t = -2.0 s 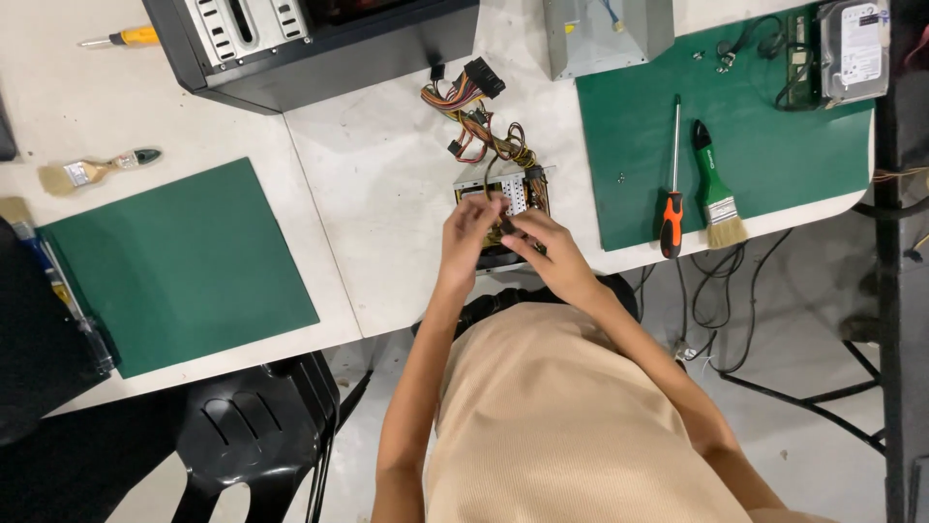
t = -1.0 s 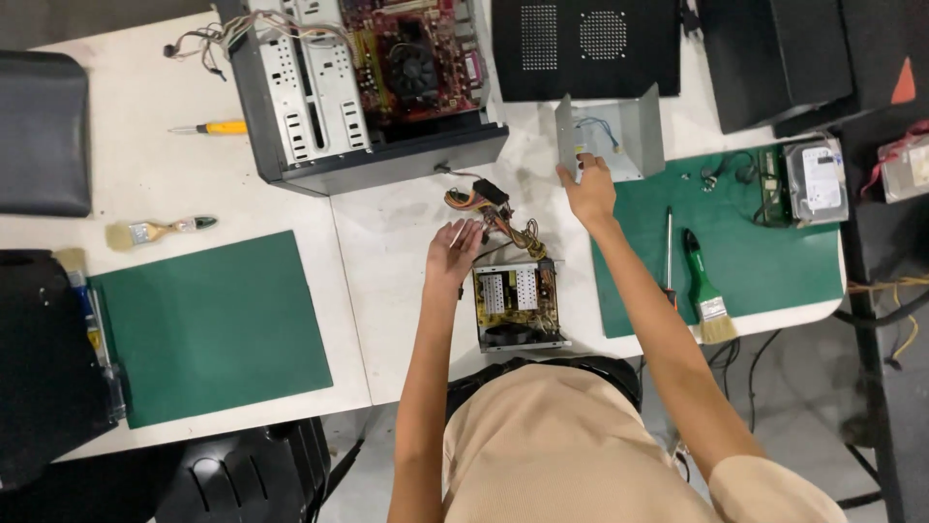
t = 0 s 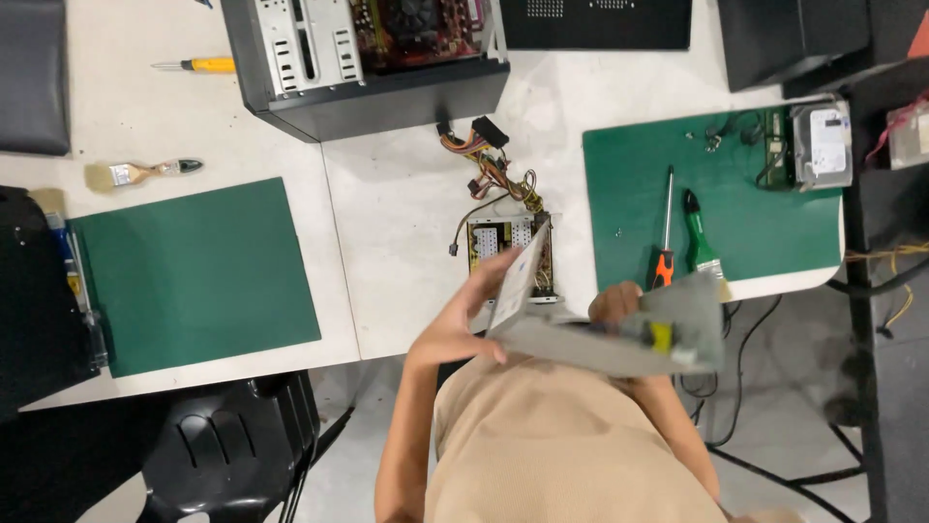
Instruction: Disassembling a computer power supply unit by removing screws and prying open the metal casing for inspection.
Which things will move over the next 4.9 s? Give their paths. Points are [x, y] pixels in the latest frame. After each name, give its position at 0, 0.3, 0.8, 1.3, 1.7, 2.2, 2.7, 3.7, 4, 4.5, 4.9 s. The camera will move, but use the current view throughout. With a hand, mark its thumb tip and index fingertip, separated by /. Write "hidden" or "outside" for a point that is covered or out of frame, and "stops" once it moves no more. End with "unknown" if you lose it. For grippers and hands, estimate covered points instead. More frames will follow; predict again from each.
grey metal power supply cover: [602, 327] [546, 402] [550, 366] [532, 291] [522, 278] [503, 267] [511, 267] [471, 269] [466, 279] [470, 286] [471, 285]
left hand: [501, 374]/[513, 257] [507, 363]/[505, 317] [498, 392]/[489, 329] [512, 368]/[484, 286] [523, 302]/[478, 268] [501, 284]/[468, 274] [502, 291]/[473, 269] [505, 321]/[459, 289] [502, 324]/[458, 293] [504, 327]/[461, 301] [505, 327]/[462, 301]
right hand: [651, 315]/[642, 321] [622, 358]/[606, 384] [593, 289]/[563, 272] [519, 350]/[524, 346] [513, 278]/[501, 272] [517, 211]/[503, 197] [518, 233]/[512, 216] [538, 291]/[537, 280] [542, 291]/[547, 283] [521, 278]/[522, 260] [515, 268]/[512, 260]

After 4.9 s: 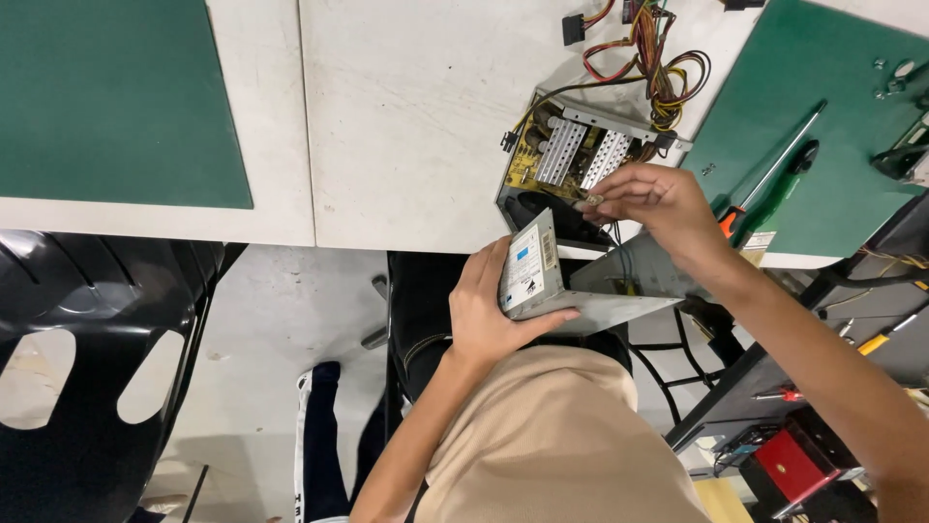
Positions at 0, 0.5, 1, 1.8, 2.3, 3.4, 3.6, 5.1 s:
grey metal power supply cover: [588, 293] [583, 294] [590, 308] [598, 299] [587, 296] [578, 282] [575, 277] [573, 262]
left hand: [573, 315]/[508, 240] [574, 311]/[507, 240] [578, 328]/[505, 250] [599, 334]/[528, 244] [583, 313]/[510, 238] [569, 285]/[501, 219] [568, 280]/[499, 217] [561, 252]/[500, 205]
right hand: [594, 208]/[591, 191] [593, 198]/[592, 193] [600, 217]/[596, 212] [608, 204]/[593, 223] [580, 197]/[578, 220] [582, 207]/[575, 235] [574, 213]/[561, 238] [554, 209]/[553, 228]

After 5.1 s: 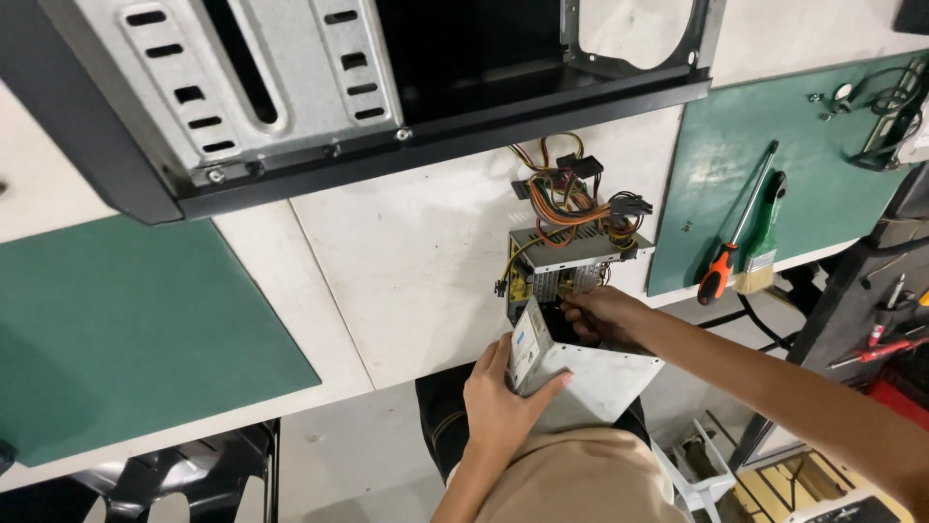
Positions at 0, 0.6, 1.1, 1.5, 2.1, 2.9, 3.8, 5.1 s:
grey metal power supply cover: [581, 378] [609, 415] [644, 460] [650, 462] [640, 475] [652, 460] [597, 411] [560, 386]
left hand: [566, 379]/[508, 334] [587, 440]/[526, 363] [617, 487]/[562, 405] [625, 492]/[567, 409] [573, 477]/[565, 410] [590, 407]/[607, 388] [563, 304]/[558, 305] [543, 308]/[537, 310]
right hand: [560, 294]/[564, 310] [765, 366]/[734, 324] unknown

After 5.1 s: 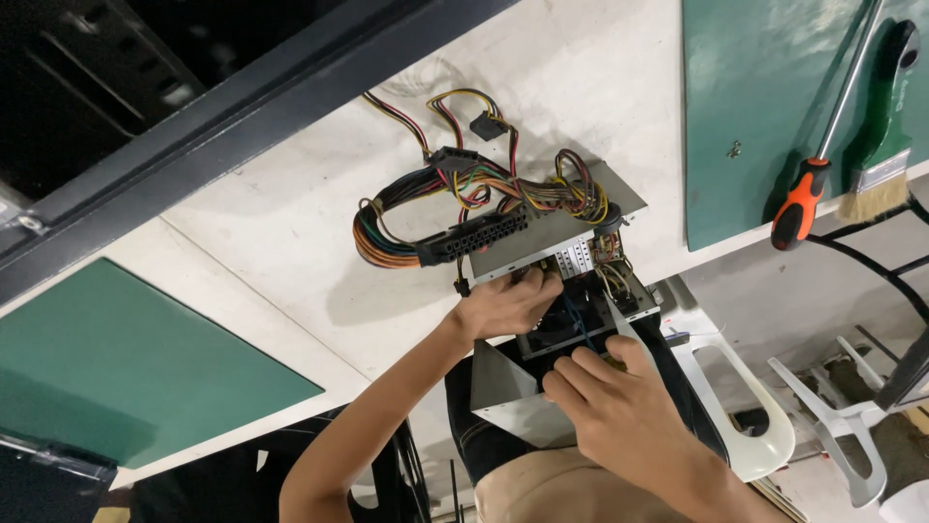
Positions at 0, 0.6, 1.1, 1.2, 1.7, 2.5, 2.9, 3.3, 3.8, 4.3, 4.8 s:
grey metal power supply cover: [540, 407] [542, 413] [557, 416] [558, 420] [571, 411] [573, 329] [581, 355] [600, 315] [613, 297] [604, 271] [601, 308]
left hand: [541, 292]/[537, 294] [547, 283]/[540, 290] [541, 276]/[552, 270] [547, 275]/[551, 274] [539, 273]/[560, 289] [532, 344]/[492, 289] [545, 371]/[490, 310] [525, 350]/[512, 309] [544, 355]/[479, 281] [551, 330]/[481, 250] [556, 341]/[480, 253]
right hand: [575, 372]/[573, 399] [582, 369]/[570, 391] [596, 372]/[578, 391] [589, 371]/[579, 393] [576, 350]/[576, 373] [594, 382]/[608, 329] [633, 380]/[660, 282] [675, 319]/[675, 231] [689, 298]/[678, 165] [669, 264]/[658, 150] [631, 340]/[659, 183]

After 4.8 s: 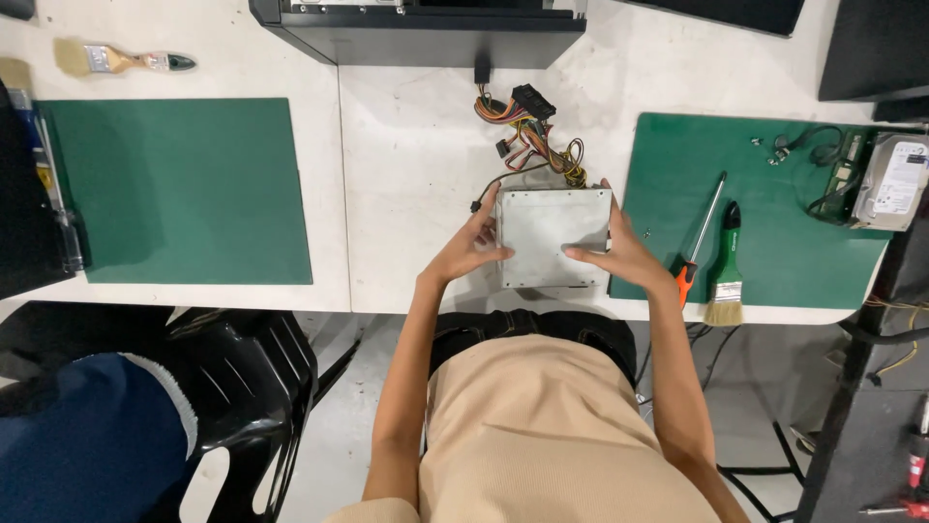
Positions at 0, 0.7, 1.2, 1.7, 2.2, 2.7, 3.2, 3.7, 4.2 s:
left hand: [519, 251]/[498, 183] [495, 294]/[524, 198] [493, 292]/[538, 212] [496, 291]/[542, 211] [498, 238]/[490, 220] [499, 252]/[489, 266] [485, 276]/[497, 279] [521, 295]/[471, 215] [503, 301]/[542, 223]
right hand: [566, 248]/[605, 175] [561, 294]/[575, 184] [587, 301]/[563, 209] [589, 293]/[574, 225] [600, 237]/[605, 230] [580, 244]/[604, 219] [512, 208]/[495, 195] [557, 285]/[574, 184] [592, 294]/[566, 214]

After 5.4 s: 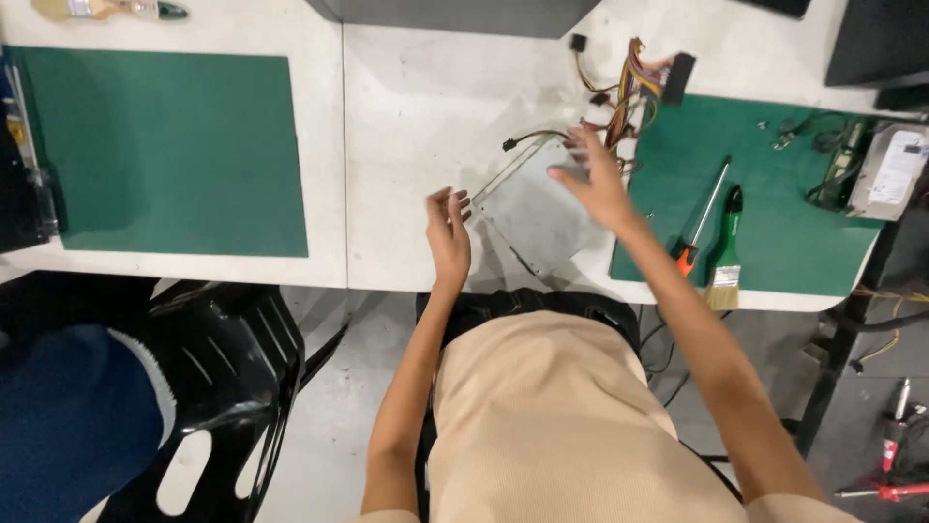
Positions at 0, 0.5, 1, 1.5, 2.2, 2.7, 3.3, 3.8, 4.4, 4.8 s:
power supply unit with coloured cable bundle: [539, 208] [542, 206] [521, 209] [524, 208] [540, 234] [542, 236] [544, 247] [547, 245] [545, 248] [546, 218]
grey metal power supply cover: [540, 209] [544, 207] [523, 212] [524, 210] [539, 236] [541, 238] [542, 253] [545, 250] [544, 250] [546, 218]
left hand: [453, 199]/[452, 190] [440, 192]/[442, 166] [479, 185]/[443, 169] [476, 189]/[463, 164] [539, 191]/[561, 180] [481, 264]/[559, 198] [499, 273]/[551, 222] [497, 240]/[542, 218] [495, 304]/[534, 217] [514, 271]/[510, 189]
right hand: [550, 167]/[570, 126] [592, 113]/[556, 94] [556, 106]/[511, 105] [590, 181]/[587, 153] [507, 290]/[577, 200] [540, 299]/[554, 215] [560, 310]/[549, 231] [553, 315]/[596, 227] [556, 299]/[604, 211] [583, 259]/[609, 215]

